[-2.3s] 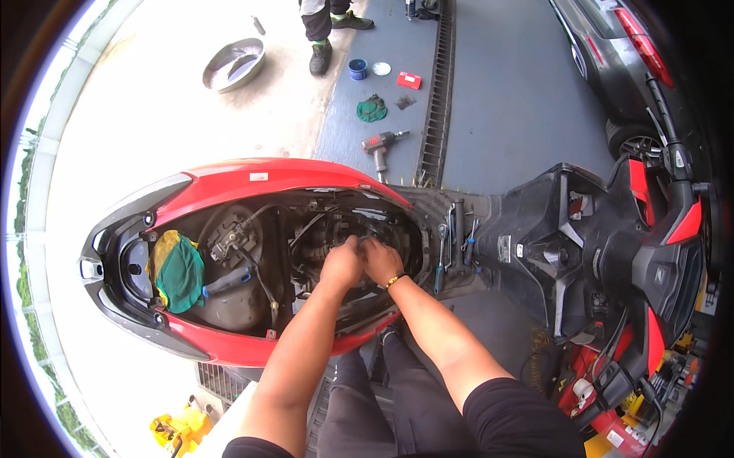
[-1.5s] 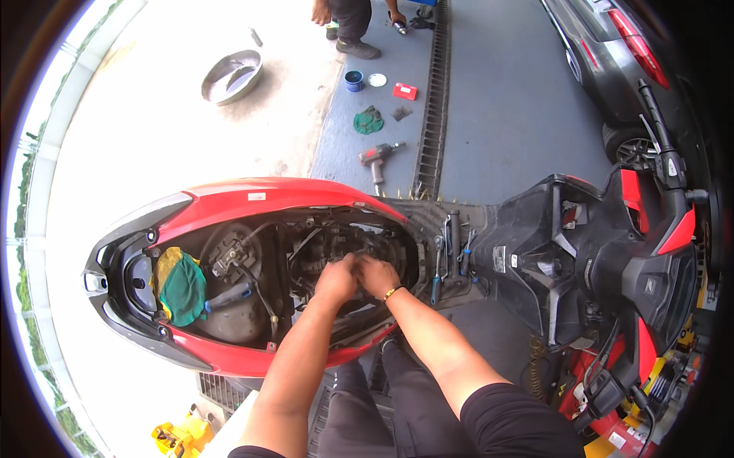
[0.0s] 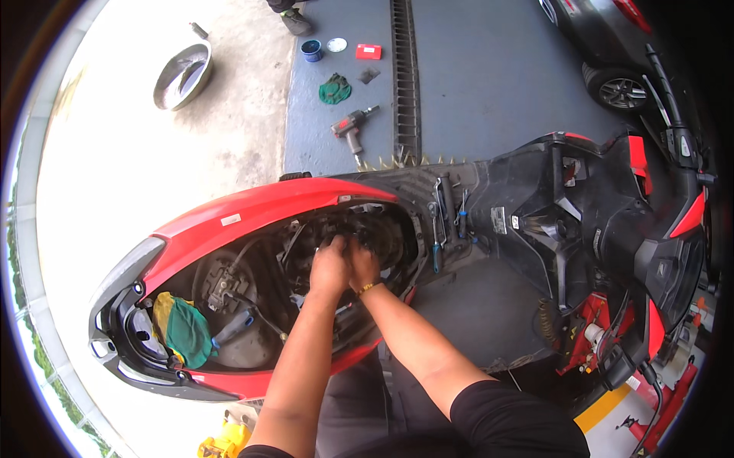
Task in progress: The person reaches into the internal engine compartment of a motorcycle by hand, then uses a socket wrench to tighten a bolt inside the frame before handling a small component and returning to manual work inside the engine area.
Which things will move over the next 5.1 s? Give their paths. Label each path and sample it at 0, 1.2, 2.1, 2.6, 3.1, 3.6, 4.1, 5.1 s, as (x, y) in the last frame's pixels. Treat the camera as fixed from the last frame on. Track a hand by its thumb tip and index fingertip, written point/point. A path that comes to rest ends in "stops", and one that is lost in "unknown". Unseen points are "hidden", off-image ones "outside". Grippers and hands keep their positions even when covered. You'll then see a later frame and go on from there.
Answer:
blue-handled ratchet wrench: (436, 240) (436, 240) (436, 240) (436, 240) (436, 240) (436, 240) (437, 217) (416, 254)
left hand: (348, 251)/(343, 242) (349, 249)/(342, 239) (345, 248)/(331, 242) (344, 243)/(333, 237) (344, 247)/(333, 243) (348, 244)/(333, 240) (349, 246)/(346, 242) (394, 265)/(383, 255)
right hand: (344, 248)/(347, 237) (346, 246)/(347, 235) (345, 242)/(347, 235) (342, 247)/(346, 244) (341, 245)/(343, 240) (353, 241)/(356, 236) (433, 224)/(440, 219) (397, 252)/(408, 256)

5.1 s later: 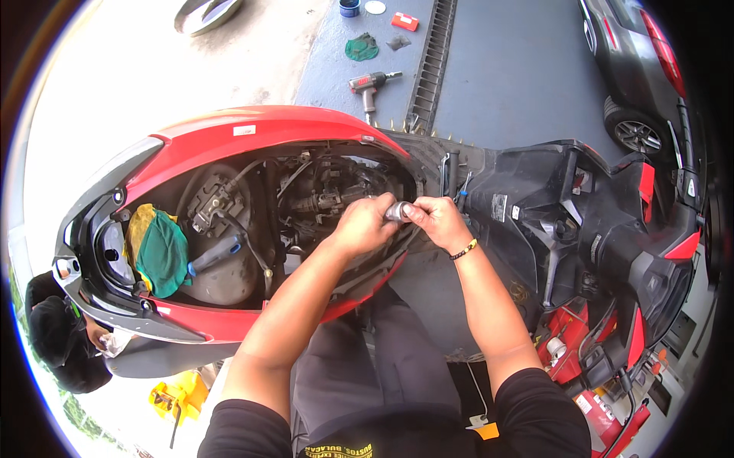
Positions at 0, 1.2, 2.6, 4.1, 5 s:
blue-handled ratchet wrench: (422, 214) (404, 182) (386, 173) (386, 178) (396, 160)
left hand: (395, 222)/(387, 210) (359, 212)/(359, 201) (338, 179)/(341, 192) (331, 174)/(355, 188) (338, 153)/(355, 171)
right hand: (405, 208)/(411, 216) (354, 208)/(366, 196) (344, 225)/(351, 199) (348, 207)/(353, 203) (348, 201)/(359, 181)

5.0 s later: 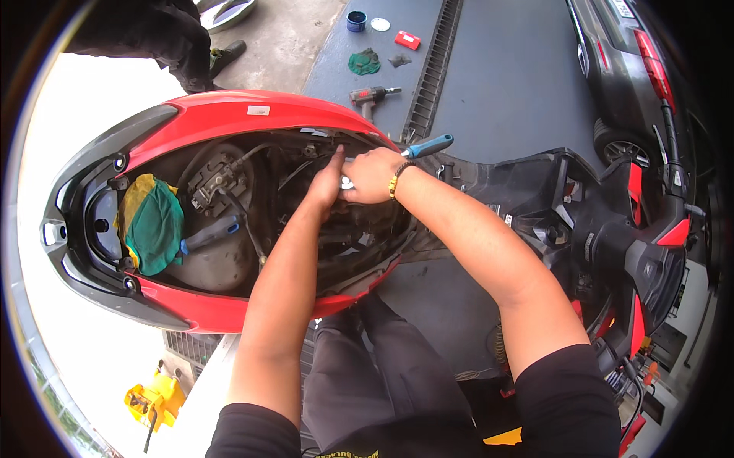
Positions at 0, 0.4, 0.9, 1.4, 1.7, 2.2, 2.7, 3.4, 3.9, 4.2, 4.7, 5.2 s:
blue-handled ratchet wrench: (398, 158) (404, 167) (384, 189) (380, 179) (376, 182) (393, 215) (393, 186) (394, 173) (396, 180) (398, 187) (395, 178) (389, 177)
left hand: (341, 150)/(354, 171) (338, 150)/(351, 168) (346, 163)/(346, 179) (335, 163)/(345, 179) (331, 154)/(343, 161) (340, 152)/(350, 164) (311, 155)/(336, 164) (336, 172)/(344, 181) (341, 175)/(343, 185) (341, 176)/(340, 186) (323, 158)/(333, 160) (326, 160)/(317, 173)
right hand: (347, 198)/(359, 180) (347, 184)/(357, 170) (346, 192)/(354, 181) (345, 195)/(351, 186) (349, 194)/(344, 185) (366, 199)/(363, 185) (398, 191)/(418, 185) (396, 178)/(418, 166) (390, 186)/(416, 176) (388, 192)/(416, 186) (346, 194)/(349, 184) (336, 192)/(342, 183)

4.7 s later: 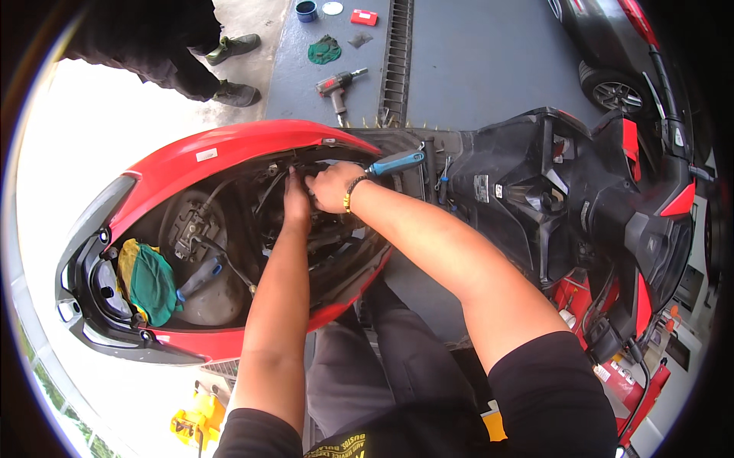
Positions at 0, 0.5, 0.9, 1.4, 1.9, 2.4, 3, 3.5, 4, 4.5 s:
blue-handled ratchet wrench: (367, 172) (360, 173) (367, 170) (373, 184) (361, 150) (359, 155) (368, 166) (366, 161) (379, 171) (378, 198)
left hand: (291, 169)/(304, 166) (290, 175)/(286, 187) (286, 168)/(285, 180) (285, 168)/(285, 179) (305, 175)/(297, 184) (304, 194)/(305, 190) (316, 187)/(317, 181) (316, 183)/(317, 180) (329, 188)/(328, 184) (329, 206)/(324, 202)
right hand: (320, 201)/(323, 188) (311, 201)/(315, 189) (318, 205)/(330, 186) (318, 201)/(331, 186) (317, 195)/(325, 175) (318, 202)/(326, 180) (320, 191)/(327, 180) (321, 207)/(329, 184) (333, 210)/(341, 187) (329, 218)/(337, 200)

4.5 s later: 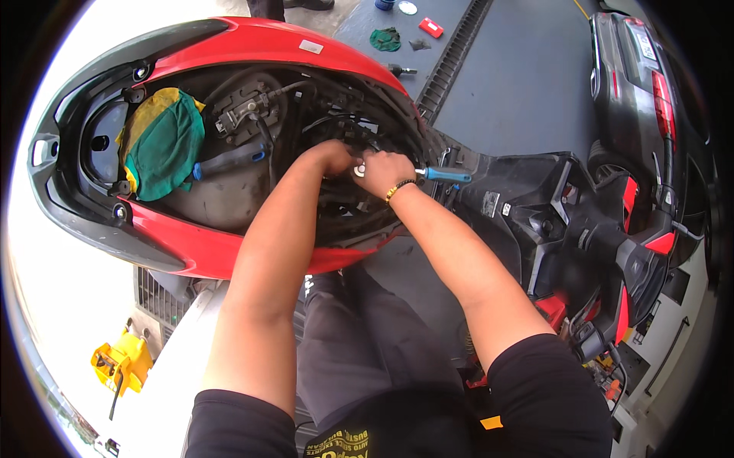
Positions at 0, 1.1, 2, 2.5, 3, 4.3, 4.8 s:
blue-handled ratchet wrench: (414, 173) (418, 158) (437, 152) (530, 244) (451, 279) (438, 193) (438, 193)
chrome socket extension: hidden hidden hidden (434, 216) (427, 270) (439, 191) (439, 191)
left hand: (365, 163)/(357, 160) (363, 160)/(366, 165) (364, 165)/(365, 163) (441, 213)/(437, 204) (424, 286)/(426, 284) (376, 284)/(371, 280) (429, 224)/(427, 225)
right hand: (362, 174)/(373, 161) (365, 171)/(372, 162) (377, 176)/(386, 163) (498, 231)/(485, 212) (447, 256)/(440, 256) (429, 201)/(437, 198) (434, 209)/(442, 204)

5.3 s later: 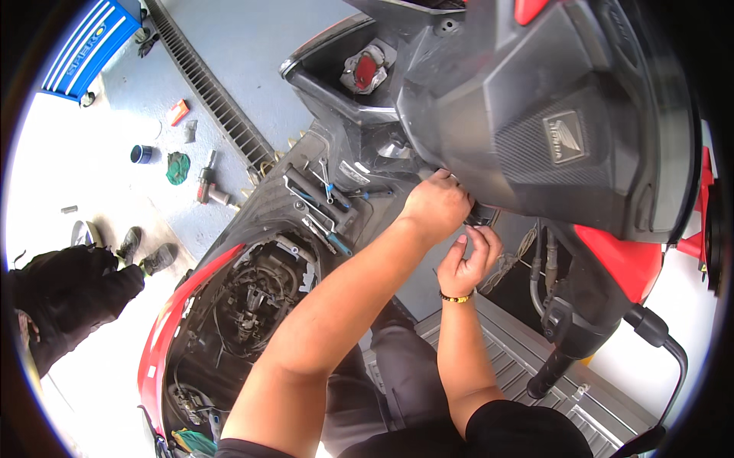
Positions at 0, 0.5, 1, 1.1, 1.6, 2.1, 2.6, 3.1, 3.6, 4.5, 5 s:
small silver coin-like disc: hidden hidden hidden hidden hidden hidden hidden hidden (413, 215) (351, 252) (344, 257)
left hand: (455, 214)/(460, 195) (448, 184)/(453, 168) (449, 191)/(453, 188) (449, 190)/(452, 187) (450, 186)/(454, 178) (452, 195)/(452, 183) (454, 215)/(450, 193) (470, 205)/(460, 191) (401, 218)/(389, 203) (336, 255)/(327, 250) (335, 258)/(329, 254)
right hand: (470, 238)/(473, 232) (473, 201)/(469, 188) (475, 209)/(473, 200) (477, 211)/(474, 202) (482, 210)/(478, 200) (481, 210)/(477, 201) (487, 207)/(483, 196) (487, 202)/(482, 189) (438, 202)/(441, 170) (420, 183)/(440, 178) (425, 181)/(440, 176)

